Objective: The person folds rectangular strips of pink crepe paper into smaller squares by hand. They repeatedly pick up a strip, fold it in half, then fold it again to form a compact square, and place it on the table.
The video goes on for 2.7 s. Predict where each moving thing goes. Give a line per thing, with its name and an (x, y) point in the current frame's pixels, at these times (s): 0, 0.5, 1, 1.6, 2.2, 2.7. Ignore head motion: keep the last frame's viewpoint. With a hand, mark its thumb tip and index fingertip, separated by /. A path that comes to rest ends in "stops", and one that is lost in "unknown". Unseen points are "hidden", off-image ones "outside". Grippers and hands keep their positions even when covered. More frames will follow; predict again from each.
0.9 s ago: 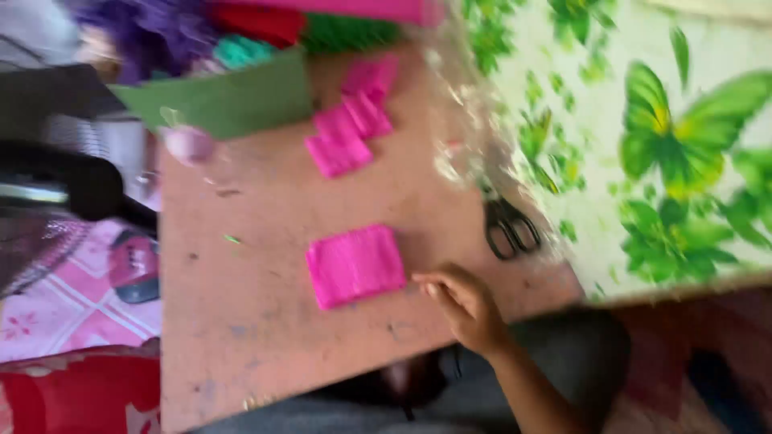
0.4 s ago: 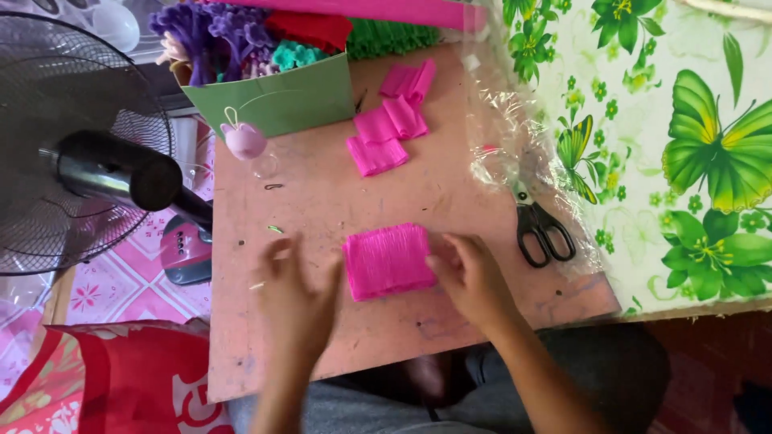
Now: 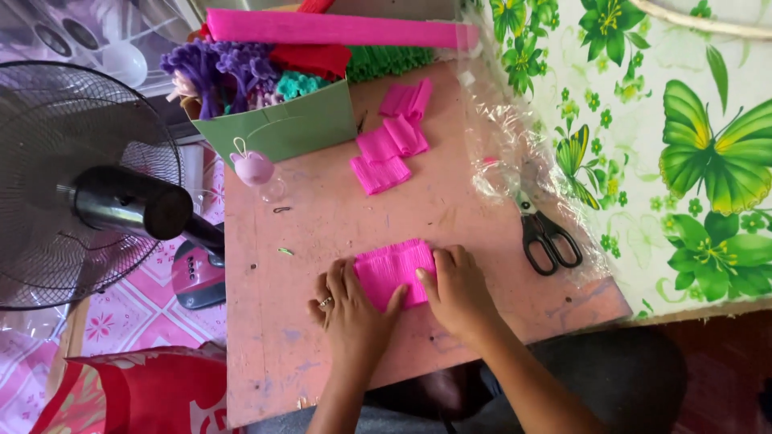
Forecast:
stack of pink crepe paper rectangles: (394, 272) (389, 275) (394, 267) (387, 209) (381, 209) (376, 212)
left hand: (408, 287)/(347, 262) (407, 286)/(353, 259) (383, 285)/(331, 235) (360, 224)/(362, 210) (355, 227)/(326, 201) (360, 229)/(362, 226)
right hand: (420, 271)/(432, 258) (412, 279)/(422, 261) (413, 268)/(420, 220) (399, 224)/(403, 201) (407, 215)/(422, 175) (406, 217)/(399, 213)

